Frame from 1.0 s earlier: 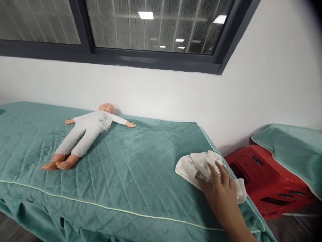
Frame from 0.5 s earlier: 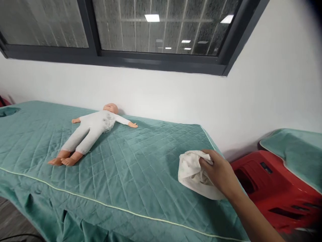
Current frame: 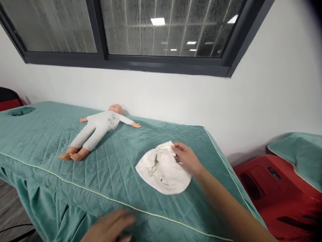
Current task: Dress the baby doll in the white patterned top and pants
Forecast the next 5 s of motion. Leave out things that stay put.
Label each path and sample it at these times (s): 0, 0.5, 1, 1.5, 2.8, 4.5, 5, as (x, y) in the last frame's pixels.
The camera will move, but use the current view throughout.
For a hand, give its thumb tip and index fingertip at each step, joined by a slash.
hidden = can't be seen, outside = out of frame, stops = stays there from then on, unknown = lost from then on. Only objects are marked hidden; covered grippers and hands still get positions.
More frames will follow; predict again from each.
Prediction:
white patterned baby top: (162, 171) (167, 176) (160, 176) (181, 172) (177, 176) stops
white patterned baby pants: (164, 165) (167, 163) (163, 166) (204, 160) (207, 152) (204, 153) (202, 151)
left hand: (137, 201)/(140, 187) (151, 158)/(155, 153) (137, 148)/(142, 152) (134, 148)/(140, 151) (133, 147)/(137, 149) (136, 148)/(136, 149) (141, 152)/(139, 149)
right hand: (172, 147)/(171, 149) (177, 141)/(178, 137) (174, 161)/(173, 156) (224, 162)/(223, 157) (215, 151)/(211, 143) (216, 152)/(214, 151) (211, 156)/(211, 152)

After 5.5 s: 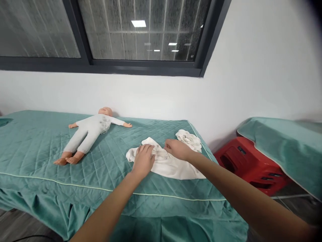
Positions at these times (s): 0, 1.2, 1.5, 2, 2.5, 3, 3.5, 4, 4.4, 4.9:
white patterned baby top: (166, 163) (150, 135) (154, 147) (149, 157) (145, 158) (145, 147) (146, 139) stops
left hand: (154, 155)/(156, 147) (143, 108)/(143, 109) (112, 125)/(115, 122) (114, 132)/(116, 130) (137, 144)/(135, 142) (139, 134)/(135, 127) (141, 128)/(138, 123) (141, 130)/(138, 128) (142, 136)/(138, 132) (142, 142)/(138, 137)
right hand: (167, 148)/(168, 150) (189, 109)/(183, 109) (191, 127)/(180, 125) (175, 137)/(172, 136) (152, 145)/(155, 143) (152, 134)/(158, 127) (152, 128)/(158, 123) (151, 130)/(157, 127) (148, 135)/(155, 131) (146, 141)/(152, 136)

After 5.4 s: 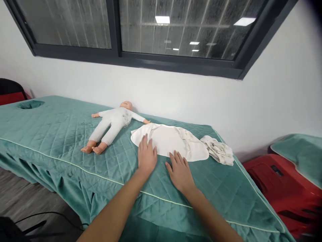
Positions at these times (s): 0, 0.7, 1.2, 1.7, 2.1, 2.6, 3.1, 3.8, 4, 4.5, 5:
white patterned baby top: (169, 141) (170, 140) (174, 142) (176, 143) (177, 143) (176, 143) (176, 144) (176, 144) (176, 146) (173, 141) (172, 141)
left hand: (154, 147)/(152, 139) (145, 136)/(146, 135) (167, 148)/(166, 148) (140, 134)/(133, 127) (134, 127)/(131, 127) (132, 126)/(136, 123) (132, 125)/(133, 121) (146, 130)/(147, 128) (164, 147)/(164, 139) (152, 137)/(152, 139) (147, 139)/(149, 136)
right hand: (167, 162)/(169, 153) (154, 125)/(155, 125) (158, 133)/(158, 126) (158, 132)/(161, 125) (161, 129)/(164, 127) (167, 129)/(164, 129) (167, 131)/(167, 128) (166, 131)/(166, 130) (165, 131)/(165, 129) (160, 125)/(159, 122) (155, 132)/(154, 128)

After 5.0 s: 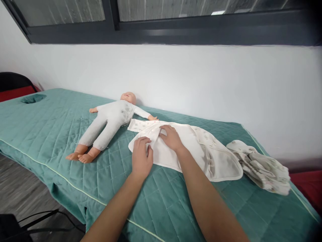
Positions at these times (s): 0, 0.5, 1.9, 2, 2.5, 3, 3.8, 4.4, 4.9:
left hand: (149, 146)/(152, 142) (154, 148)/(153, 145) (151, 149)/(152, 147) (151, 150)/(152, 147) (151, 149)/(152, 147) (151, 149)/(152, 147) (151, 148)/(152, 146) (170, 159)/(175, 152) (171, 130)/(168, 123)
right hand: (162, 134)/(160, 128) (162, 128)/(166, 117) (233, 144)/(235, 145) (239, 142)/(238, 142) (238, 146)/(240, 141) (248, 149)/(246, 149) (224, 138)/(221, 131) (178, 148)/(179, 140) (191, 136)/(196, 130)

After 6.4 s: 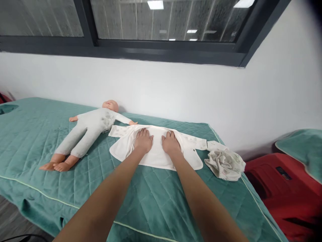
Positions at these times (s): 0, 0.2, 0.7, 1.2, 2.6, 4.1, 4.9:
white patterned baby top: (157, 148) (157, 146) (156, 145) (152, 147) (152, 147) (155, 152) (150, 151)
baby doll: (94, 122) (94, 122) (94, 122) (94, 122) (93, 117) (159, 142) (166, 143)
left hand: (152, 135)/(148, 130) (153, 137)/(149, 132) (155, 142)/(151, 136) (153, 151)/(151, 143) (78, 111)/(88, 121) (138, 135)/(138, 131) (128, 130)/(130, 129)
right hand: (164, 136)/(168, 132) (165, 136)/(168, 133) (158, 142)/(164, 136) (155, 152)/(160, 143) (103, 100)/(115, 99) (143, 125)/(143, 119) (138, 129)/(141, 126)

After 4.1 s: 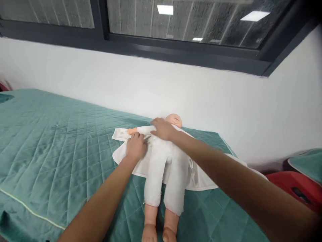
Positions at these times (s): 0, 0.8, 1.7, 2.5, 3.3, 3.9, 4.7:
white patterned baby top: (161, 160) (156, 159) (154, 158) (153, 158) (165, 159) (174, 158) (166, 151)
baby doll: (170, 151) (178, 154) (178, 153) (175, 151) (168, 149) (163, 149) (162, 152)
left hand: (145, 141)/(144, 137) (135, 134)/(137, 133) (139, 132)/(139, 134) (137, 135)/(133, 134) (146, 130)/(143, 128) (162, 123)/(162, 124) (166, 164)/(168, 152)
right hand: (152, 130)/(152, 124) (146, 135)/(148, 131) (157, 128)/(159, 122) (192, 140)/(194, 140) (184, 141)/(186, 137) (176, 142)/(179, 136) (175, 142)/(178, 135)

